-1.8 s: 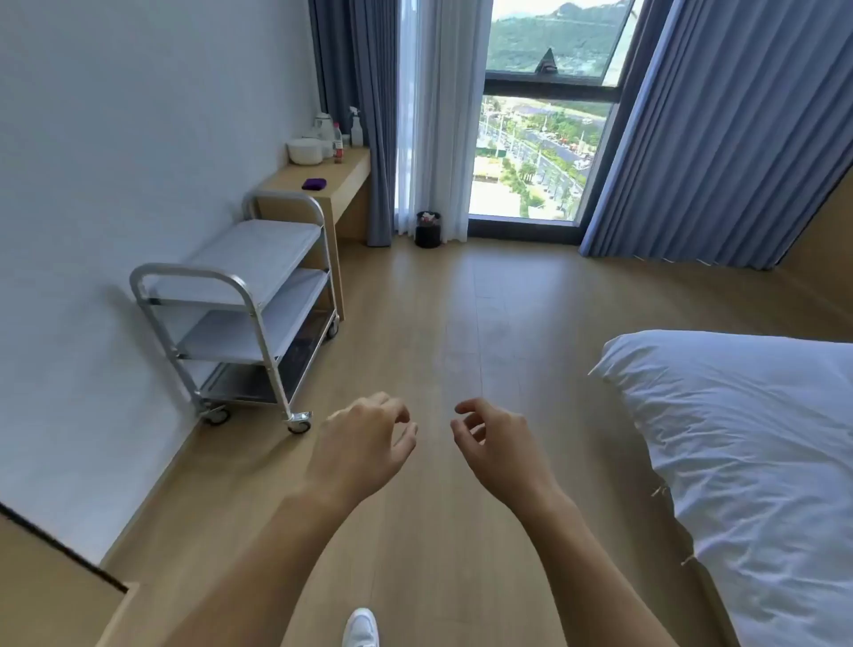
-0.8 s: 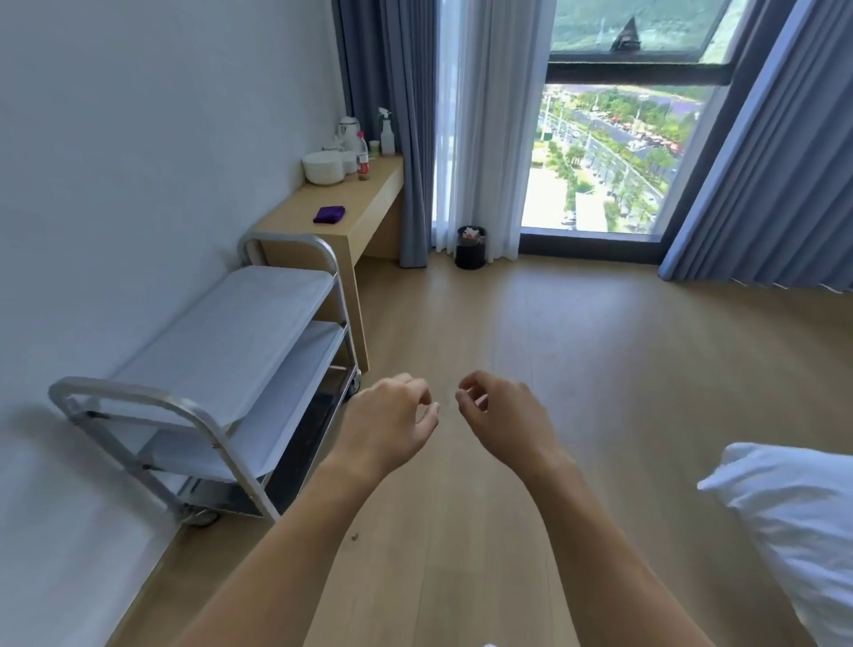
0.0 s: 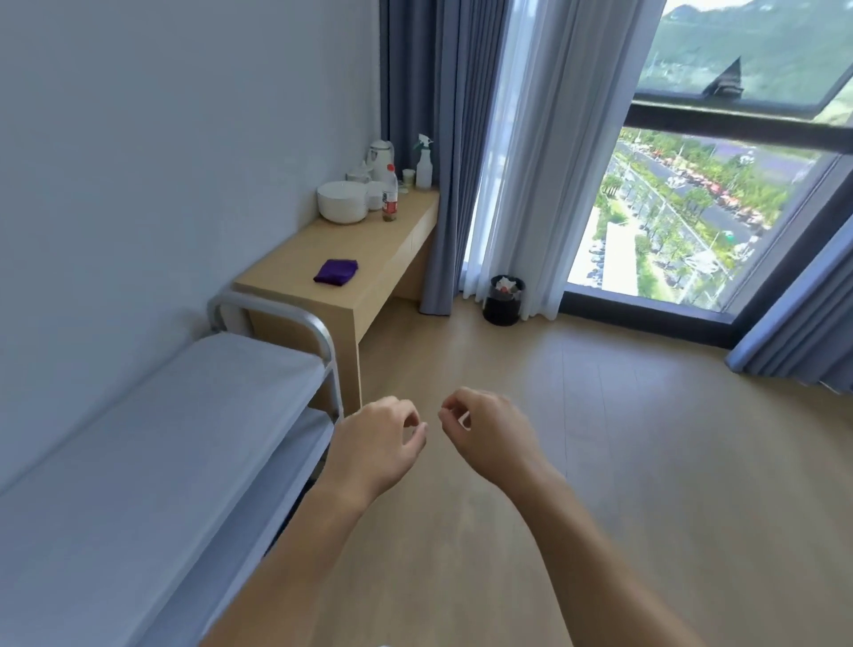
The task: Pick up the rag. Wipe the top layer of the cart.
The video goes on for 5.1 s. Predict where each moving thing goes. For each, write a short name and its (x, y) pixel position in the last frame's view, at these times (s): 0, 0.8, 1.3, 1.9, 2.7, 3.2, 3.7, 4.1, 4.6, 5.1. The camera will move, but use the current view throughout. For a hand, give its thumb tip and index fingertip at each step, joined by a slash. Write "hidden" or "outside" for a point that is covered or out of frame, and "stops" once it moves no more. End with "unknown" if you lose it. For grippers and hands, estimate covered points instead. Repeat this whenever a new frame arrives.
purple rag: (336, 272) (336, 272) (336, 272) (335, 272) (310, 308) (269, 416) (164, 531) (99, 557) (92, 608) (99, 614)
left hand: (427, 422)/(417, 429) (370, 266)/(363, 270) (337, 260)/(331, 264) (326, 260)/(324, 267) (315, 314)/(314, 323) (286, 425)/(291, 433) (151, 531)/(156, 541) (71, 599)/(76, 610) outside outside
right hand: (443, 409)/(445, 414) (377, 257)/(377, 261) (343, 248)/(345, 253) (329, 279)/(317, 270) (312, 306)/(296, 306) (271, 415)/(249, 419) (160, 530)/(142, 531) (89, 576)/(71, 574) (112, 640)/(66, 646) (113, 645)/outside

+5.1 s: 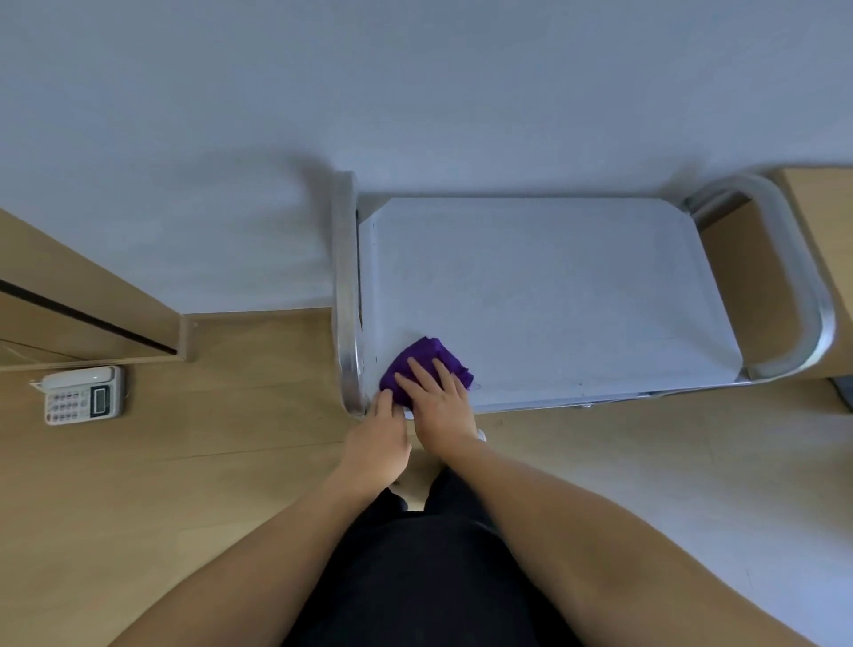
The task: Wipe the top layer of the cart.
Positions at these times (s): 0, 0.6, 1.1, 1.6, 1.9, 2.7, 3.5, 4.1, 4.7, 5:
purple rag: (425, 370) (412, 363) (414, 333) (399, 290) (407, 246) (442, 248) (455, 337) (463, 365) (562, 357) (608, 353)
left hand: (405, 428)/(400, 397) (400, 429)/(396, 402) (415, 417)/(404, 393) (425, 365)/(404, 344) (424, 368)/(403, 346) (423, 377)/(408, 343) (415, 401)/(412, 355) (415, 411)/(414, 362) (520, 399)/(523, 368) (568, 394)/(571, 367)
right hand: (416, 405)/(400, 374) (410, 392)/(390, 358) (416, 356)/(396, 337) (409, 310)/(387, 297) (402, 268)/(389, 249) (446, 264)/(431, 246) (451, 359)/(441, 330) (458, 388)/(448, 354) (561, 378)/(550, 346) (603, 377)/(594, 339)

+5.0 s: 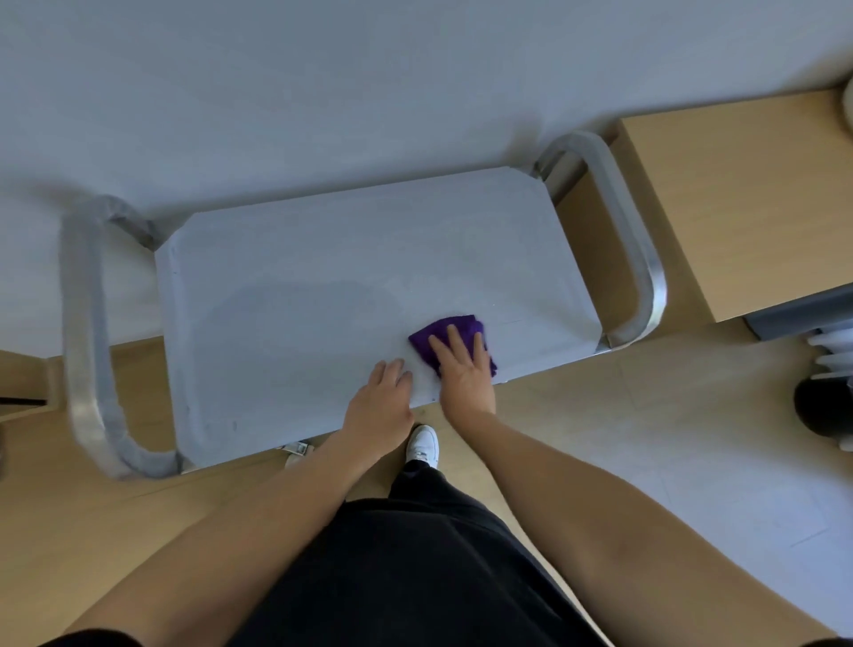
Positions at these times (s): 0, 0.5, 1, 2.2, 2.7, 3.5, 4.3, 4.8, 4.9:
purple rag: (452, 345) (475, 336) (506, 330) (503, 324) (509, 326) (529, 238) (468, 267) (474, 237) (467, 244)
left hand: (404, 401)/(409, 369) (422, 411)/(420, 372) (431, 412)/(422, 375) (442, 395)/(433, 368) (466, 371)/(466, 340) (480, 356)/(467, 329) (474, 354)/(464, 325) stops
right hand: (451, 372)/(437, 333) (476, 363)/(460, 324) (507, 351)/(494, 316) (501, 346)/(491, 320) (505, 349)/(499, 322) (533, 257)/(520, 237) (481, 291)/(456, 273) (481, 261)/(463, 244) (481, 267)/(461, 256)

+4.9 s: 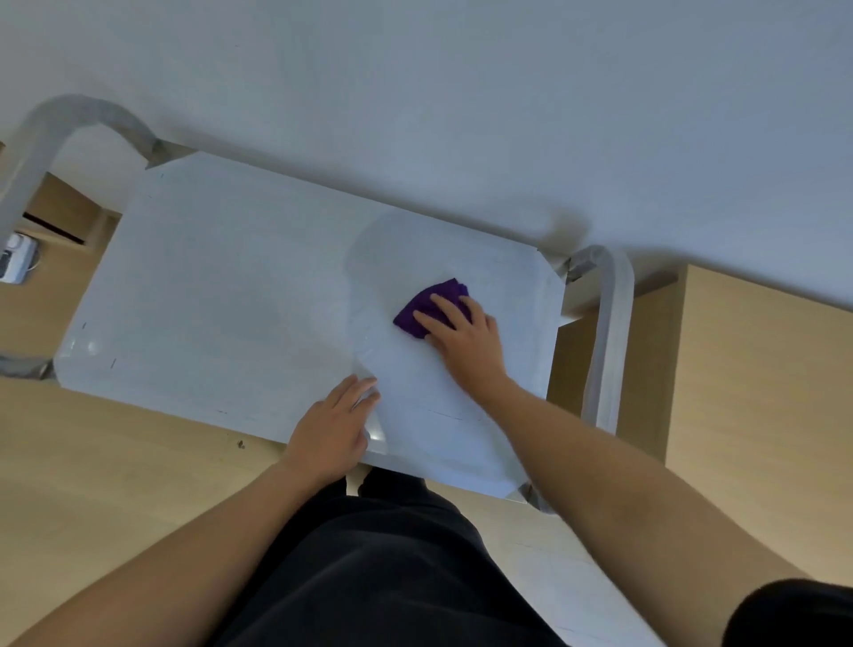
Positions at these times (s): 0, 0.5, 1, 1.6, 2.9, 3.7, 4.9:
purple rag: (435, 308) (449, 288) (450, 269) (397, 318) (350, 343) (362, 347) (364, 294)
left hand: (359, 428)/(375, 392) (360, 427)/(375, 393) (360, 423)/(376, 393) (363, 424)/(377, 389) (217, 384)/(252, 362) (196, 383)/(238, 356) (284, 362)/(311, 331)
right hand: (435, 339)/(421, 317) (442, 312)/(430, 296) (449, 293)/(437, 271) (405, 347)/(379, 326) (355, 379)/(339, 341) (339, 360)/(359, 320) (357, 322)/(353, 282)

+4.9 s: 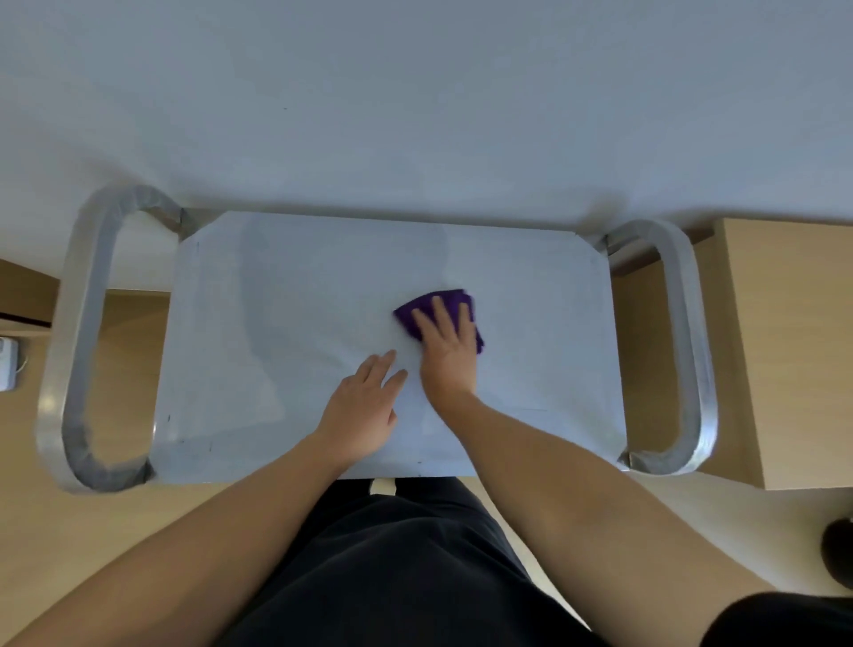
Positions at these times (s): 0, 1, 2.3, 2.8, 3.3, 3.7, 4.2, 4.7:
purple rag: (439, 317) (472, 270) (304, 389) (302, 369) (371, 338) (445, 286) (451, 252) (408, 274)
left hand: (387, 403)/(401, 366) (365, 424)/(360, 385) (249, 465)/(267, 423) (248, 459)/(269, 421) (269, 445)/(284, 412) (322, 402)/(333, 366) (349, 392)/(352, 356) (358, 392)/(355, 355)
right hand: (439, 346)/(424, 309) (460, 286)/(456, 253) (307, 423)/(280, 390) (308, 406)/(281, 366) (366, 368)/(353, 330) (449, 308)/(438, 283) (455, 277)/(439, 254) (417, 300)/(395, 278)

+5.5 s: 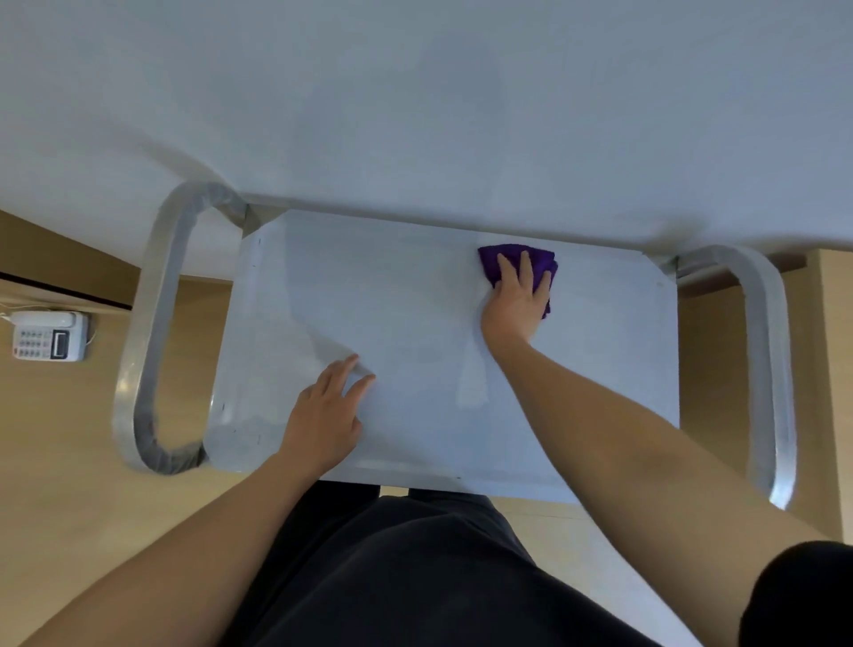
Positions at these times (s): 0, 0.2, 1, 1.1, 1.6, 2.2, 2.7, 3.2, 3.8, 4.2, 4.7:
purple rag: (518, 271) (389, 294) (368, 286) (428, 269) (340, 247) (343, 269) (521, 258) (584, 314) (439, 406) (339, 516) (324, 597)
left hand: (351, 413)/(368, 376) (337, 414)/(354, 380) (279, 419)/(301, 379) (277, 420)/(299, 379) (276, 419)/(298, 379) (321, 413)/(335, 382) (428, 423)/(438, 394) (441, 425)/(448, 393) (331, 485)/(341, 459) (273, 550)/(288, 532) (267, 628)/(282, 608)
right hand: (507, 291)/(508, 256) (396, 328)/(372, 292) (384, 316)/(358, 285) (423, 291)/(421, 257) (350, 271)/(335, 243) (353, 296)/(328, 268) (524, 282)/(511, 254) (563, 329)/(569, 301) (430, 429)/(436, 400) (337, 540)/(343, 507) (324, 618)/(326, 584)

